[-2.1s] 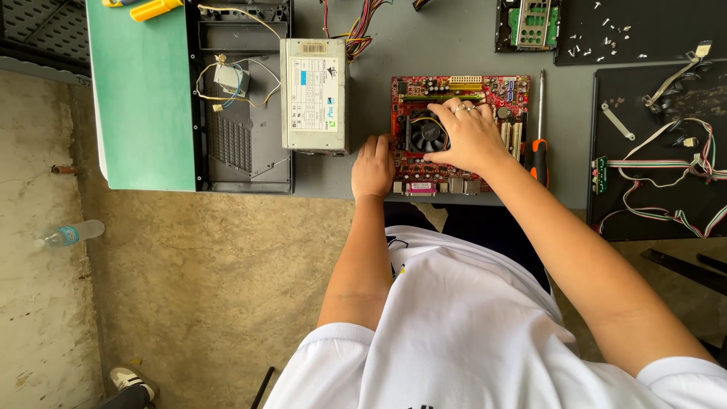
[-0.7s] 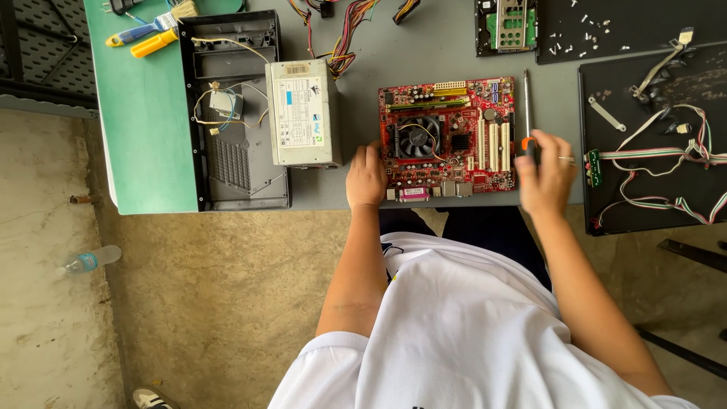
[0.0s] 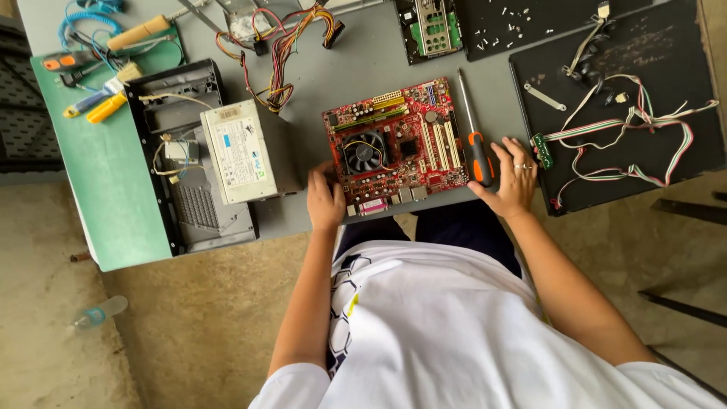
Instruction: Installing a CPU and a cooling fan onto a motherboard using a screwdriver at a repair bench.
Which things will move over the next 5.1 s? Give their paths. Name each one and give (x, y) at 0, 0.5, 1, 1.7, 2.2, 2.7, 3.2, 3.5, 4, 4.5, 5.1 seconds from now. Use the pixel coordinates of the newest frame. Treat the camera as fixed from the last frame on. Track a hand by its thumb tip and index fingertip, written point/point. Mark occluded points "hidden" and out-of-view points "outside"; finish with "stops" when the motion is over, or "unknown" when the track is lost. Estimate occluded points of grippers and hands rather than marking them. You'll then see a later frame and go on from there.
left hand: (334, 182)/(331, 166) (355, 183)/(338, 136) (358, 182)/(340, 135) (284, 157)/(203, 122) (273, 158)/(214, 117) (272, 158)/(212, 118) (271, 157)/(211, 118) (271, 158)/(211, 119) (271, 157)/(212, 116) (271, 154)/(213, 113) (275, 152)/(261, 101)
right hand: (465, 186)/(492, 145) (467, 180)/(489, 144) (476, 183)/(493, 142) (389, 202)/(377, 143) (401, 196)/(394, 176) (378, 179)/(372, 153) (395, 118)/(412, 93) (388, 126)/(412, 95) (415, 110)/(413, 90) (414, 108)/(416, 88) (395, 145)/(402, 117)

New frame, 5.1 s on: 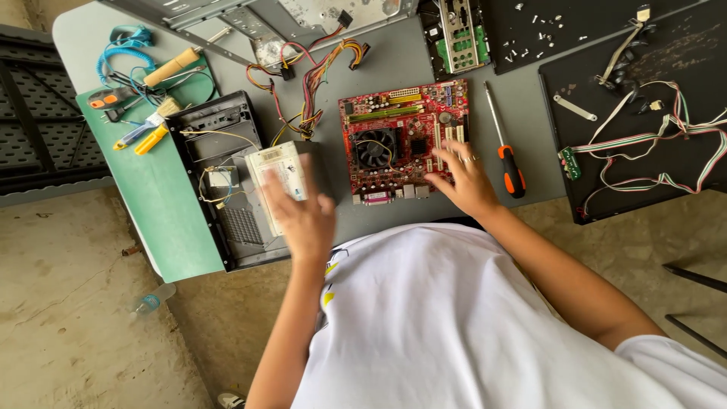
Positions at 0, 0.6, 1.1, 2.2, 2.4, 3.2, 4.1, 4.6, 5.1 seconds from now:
red motherboard with cooling fan: (406, 142) (412, 143) (415, 142) (414, 144) (413, 143) (413, 143) (410, 137) (423, 148) (444, 147)
orange and black handled screwdriver: (503, 141) (503, 141) (503, 141) (503, 141) (503, 141) (502, 142) (485, 93) (515, 109) (547, 108)
left hand: (317, 195)/(306, 159) (386, 176)/(389, 124) (384, 177)/(388, 121) (386, 173)/(401, 123) (383, 173)/(395, 126) (437, 161)/(431, 122) (350, 145)/(354, 151) (365, 161)/(358, 171) (385, 149)/(369, 167)
right hand: (427, 176)/(434, 151) (438, 208)/(442, 213) (445, 230)/(447, 238) (513, 157)/(512, 156) (521, 159)/(515, 158) (500, 162)/(516, 159) (466, 128)/(475, 119) (484, 132)/(502, 125) (507, 135)/(528, 131)

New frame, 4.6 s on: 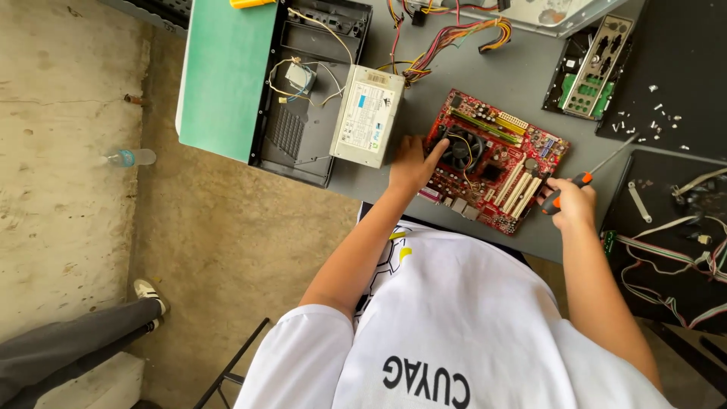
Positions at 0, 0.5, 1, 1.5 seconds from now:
red motherboard with cooling fan: (492, 161) (518, 170) (504, 180) (212, 92)
orange and black handled screwdriver: (588, 175) (624, 189) (646, 235) (322, 66)
left hand: (448, 139)/(426, 146) (480, 138)/(445, 148) (403, 128)/(373, 140) (110, 55)/(130, 81)
right hand: (550, 179)/(566, 182) (574, 192)/(594, 198) (615, 205)/(622, 207) (291, 93)/(304, 81)

